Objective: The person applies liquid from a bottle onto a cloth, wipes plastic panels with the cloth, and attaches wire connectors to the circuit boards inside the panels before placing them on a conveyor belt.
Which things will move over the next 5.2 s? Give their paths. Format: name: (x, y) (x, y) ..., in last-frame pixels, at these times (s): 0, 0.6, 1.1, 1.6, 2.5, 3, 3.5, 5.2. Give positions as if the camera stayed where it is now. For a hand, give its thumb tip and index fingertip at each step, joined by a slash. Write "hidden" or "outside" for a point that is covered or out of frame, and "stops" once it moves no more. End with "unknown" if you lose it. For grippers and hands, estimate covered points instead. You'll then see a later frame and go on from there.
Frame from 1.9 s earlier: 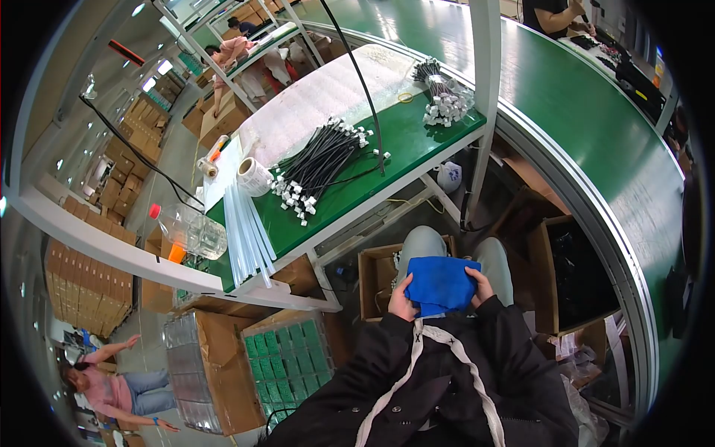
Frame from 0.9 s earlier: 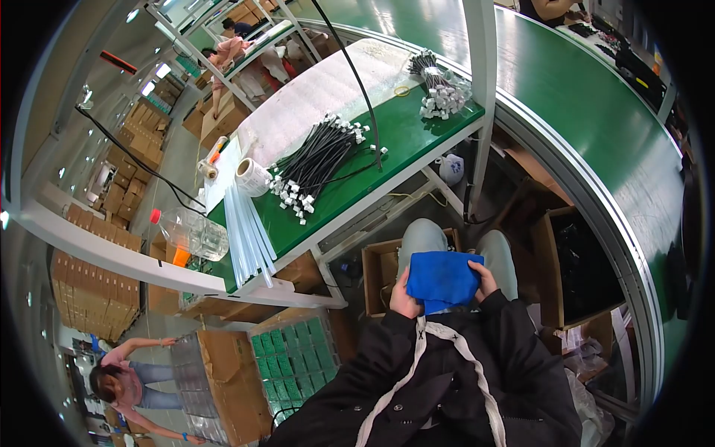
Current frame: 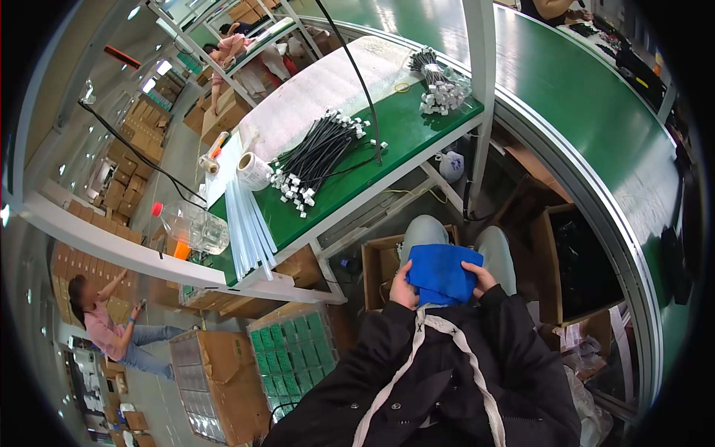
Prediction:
left hand: (409, 262)/(423, 260) (411, 266)/(426, 262) (414, 267)/(429, 263) (423, 267)/(439, 264) unknown

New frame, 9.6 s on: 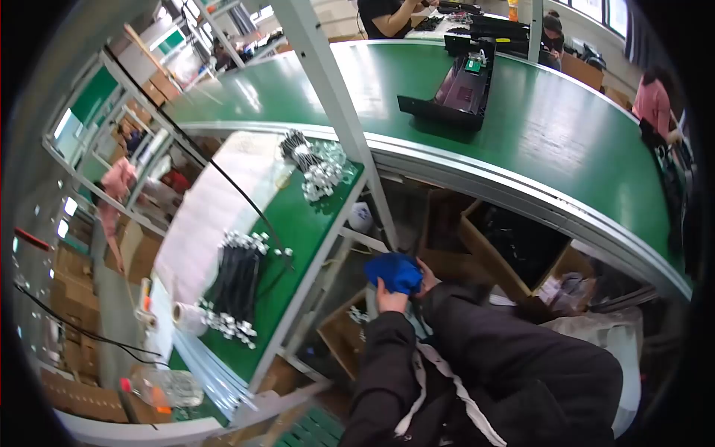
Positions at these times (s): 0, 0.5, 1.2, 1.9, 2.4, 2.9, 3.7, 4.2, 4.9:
blue cloth: (393, 273) (399, 271) (411, 281) (453, 250) (549, 220) (541, 199) (512, 283) (442, 342) (430, 318)
long black plastic panel with green circuit board: (463, 87) (463, 87) (463, 87) (463, 87) (447, 73) (549, 111) (530, 401) (424, 392) (406, 360)
left hand: (377, 275)/(388, 265) (381, 275)/(394, 264) (402, 284)/(404, 276) (379, 285)/(380, 274) (438, 115)/(427, 101) (548, 151)/(537, 159) (524, 360)/(452, 306) (376, 377)/(363, 365) (368, 420)/(332, 411)
right hand: (414, 261)/(400, 260) (413, 260)/(402, 262) (418, 268)/(409, 270) (470, 232)/(458, 222) (563, 210)/(556, 194) (556, 162)/(541, 159) (524, 314)/(519, 280) (452, 348)/(426, 352) (440, 335)/(427, 326)

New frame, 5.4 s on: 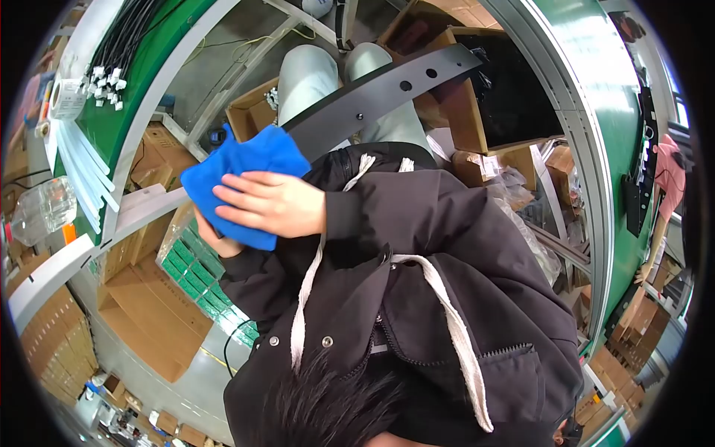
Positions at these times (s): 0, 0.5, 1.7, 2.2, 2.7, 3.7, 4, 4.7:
blue cloth: (244, 181) (457, 69) (304, 159) (428, 62) (486, 47) outside outside outside
long black plastic panel with green circuit board: (335, 117) (324, 139) (352, 129) (335, 129) (345, 127) (326, 146) stops
left hand: (220, 202)/(205, 187) (232, 195)/(216, 183) (250, 198)/(238, 182) (247, 187)/(233, 172) (222, 156)/(221, 149) (160, 20)/(157, 17) (144, 16)/(147, 6) unknown
right hand: (257, 215)/(228, 206) (445, 95)/(443, 73) (320, 191)/(291, 174) (431, 88)/(424, 69) (490, 51)/(494, 46) outside outside unknown

